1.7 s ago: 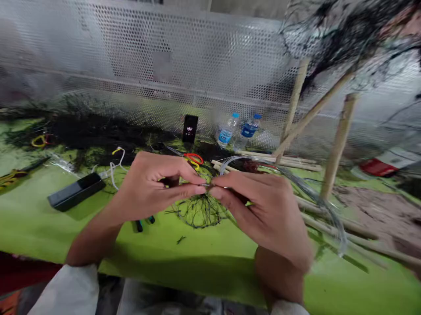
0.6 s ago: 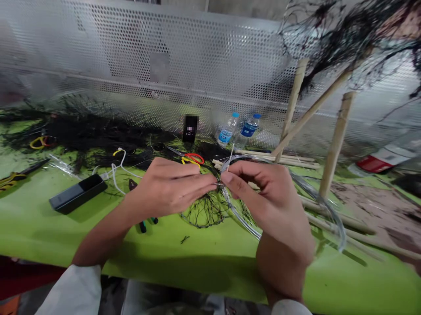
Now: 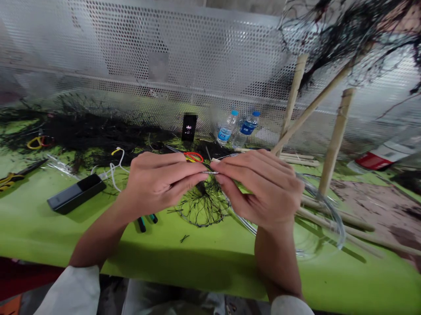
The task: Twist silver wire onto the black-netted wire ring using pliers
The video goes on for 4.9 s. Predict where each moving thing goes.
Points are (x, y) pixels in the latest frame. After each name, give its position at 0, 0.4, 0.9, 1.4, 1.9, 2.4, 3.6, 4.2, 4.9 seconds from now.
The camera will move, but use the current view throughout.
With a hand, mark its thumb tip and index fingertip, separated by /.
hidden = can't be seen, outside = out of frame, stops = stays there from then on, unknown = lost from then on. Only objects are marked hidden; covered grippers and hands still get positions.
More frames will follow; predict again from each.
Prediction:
thin silver wire loop: (211, 172) (216, 173) (209, 171) (213, 169) (208, 168) (205, 156) (208, 156) (211, 170) (208, 180)
left hand: (208, 174)/(204, 171) (209, 174)/(207, 174) (206, 173)/(205, 175) (209, 171)/(208, 172) (206, 171)/(205, 171) (198, 157)/(199, 159) (199, 157)/(203, 158) (200, 168)/(200, 165) (199, 180)/(200, 177)
right hand: (215, 173)/(210, 172) (219, 176)/(211, 176) (214, 167)/(214, 173) (228, 156)/(231, 158) (208, 175)/(210, 172) (223, 173)/(214, 165) (202, 163)/(197, 170) (225, 179)/(228, 163) (213, 182)/(212, 192)

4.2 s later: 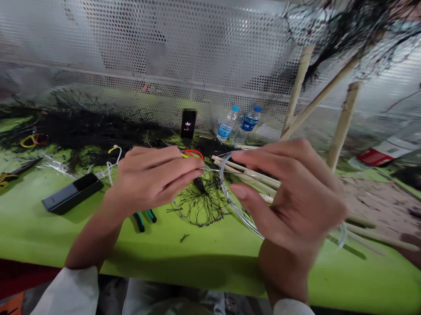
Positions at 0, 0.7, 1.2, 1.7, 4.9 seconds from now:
thin silver wire loop: (212, 171) (209, 182) (215, 195) (223, 200) (214, 197)
left hand: (200, 168)/(200, 165) (199, 182)/(200, 179) unknown
right hand: (227, 181)/(230, 164) (213, 183)/(213, 195) (221, 180)/(198, 175) (229, 168)/(232, 188) (212, 184)/(205, 184)

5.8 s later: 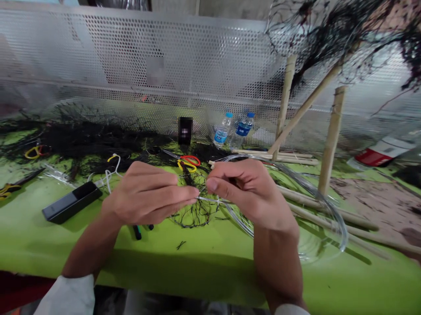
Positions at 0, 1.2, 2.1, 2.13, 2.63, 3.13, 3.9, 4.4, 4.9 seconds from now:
thin silver wire loop: (207, 199) (211, 196) (198, 193) (196, 193) (196, 191) (195, 194) (199, 205) (195, 211) (196, 203)
left hand: (193, 198)/(194, 193) (202, 197)/(202, 192) (193, 196)/(191, 192) (193, 195)/(190, 191) (187, 189)/(188, 186) (180, 198)/(184, 193) (183, 201)/(186, 198) (183, 209)/(187, 204) (177, 204)/(186, 198)
right hand: (199, 184)/(216, 199) (228, 197)/(224, 204) (203, 194)/(202, 201) (203, 195)/(202, 199) (194, 190)/(208, 199) (199, 192)/(189, 198) (203, 195)/(205, 213) (192, 214)/(204, 224) (195, 203)/(201, 209)

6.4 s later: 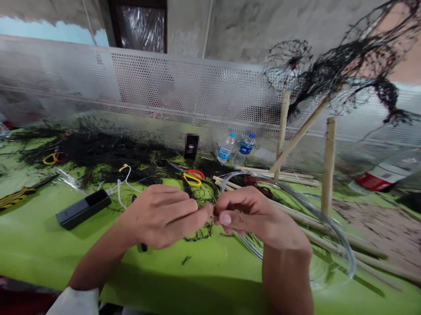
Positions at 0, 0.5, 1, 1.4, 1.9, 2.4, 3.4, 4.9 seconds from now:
thin silver wire loop: (214, 217) (212, 225) (209, 215) (213, 216) (209, 220) (214, 214) (206, 203) (215, 214)
left hand: (203, 213)/(208, 212) (195, 222)/(199, 217) (190, 217)/(203, 208) (194, 215)/(205, 207) (194, 219)/(200, 214) unknown
right hand: (216, 218)/(223, 229) (214, 227)/(217, 234) (210, 218)/(217, 225) (216, 225)/(205, 212) (211, 224)/(212, 214) (207, 204)/(212, 210) (207, 229)/(203, 219) (220, 209)/(218, 217)

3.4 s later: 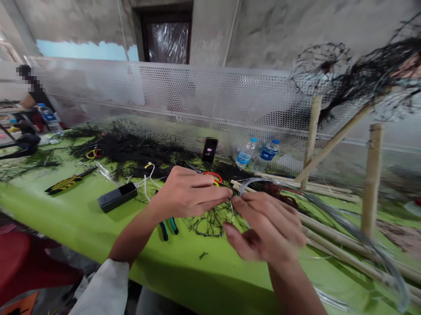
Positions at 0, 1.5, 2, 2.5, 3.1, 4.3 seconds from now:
thin silver wire loop: (232, 198) (239, 209) (229, 219) (229, 207) (235, 213) (236, 224)
left hand: (229, 198)/(227, 193) (232, 214)/(228, 202) unknown
right hand: (233, 219)/(229, 211) (243, 207)/(242, 213) (225, 216)/(222, 214) (232, 215)/(218, 202) (237, 212)/(238, 208) (234, 229)/(251, 241)

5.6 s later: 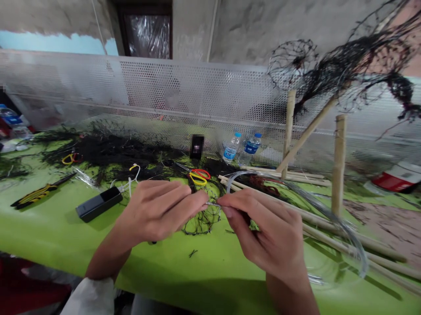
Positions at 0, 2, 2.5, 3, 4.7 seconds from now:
thin silver wire loop: (213, 204) (200, 183) (200, 185) (208, 194) (212, 204)
left hand: (199, 199)/(200, 197) (192, 185)/(195, 182) (191, 188)/(196, 185) (197, 197)/(200, 192) (207, 203)/(193, 203)

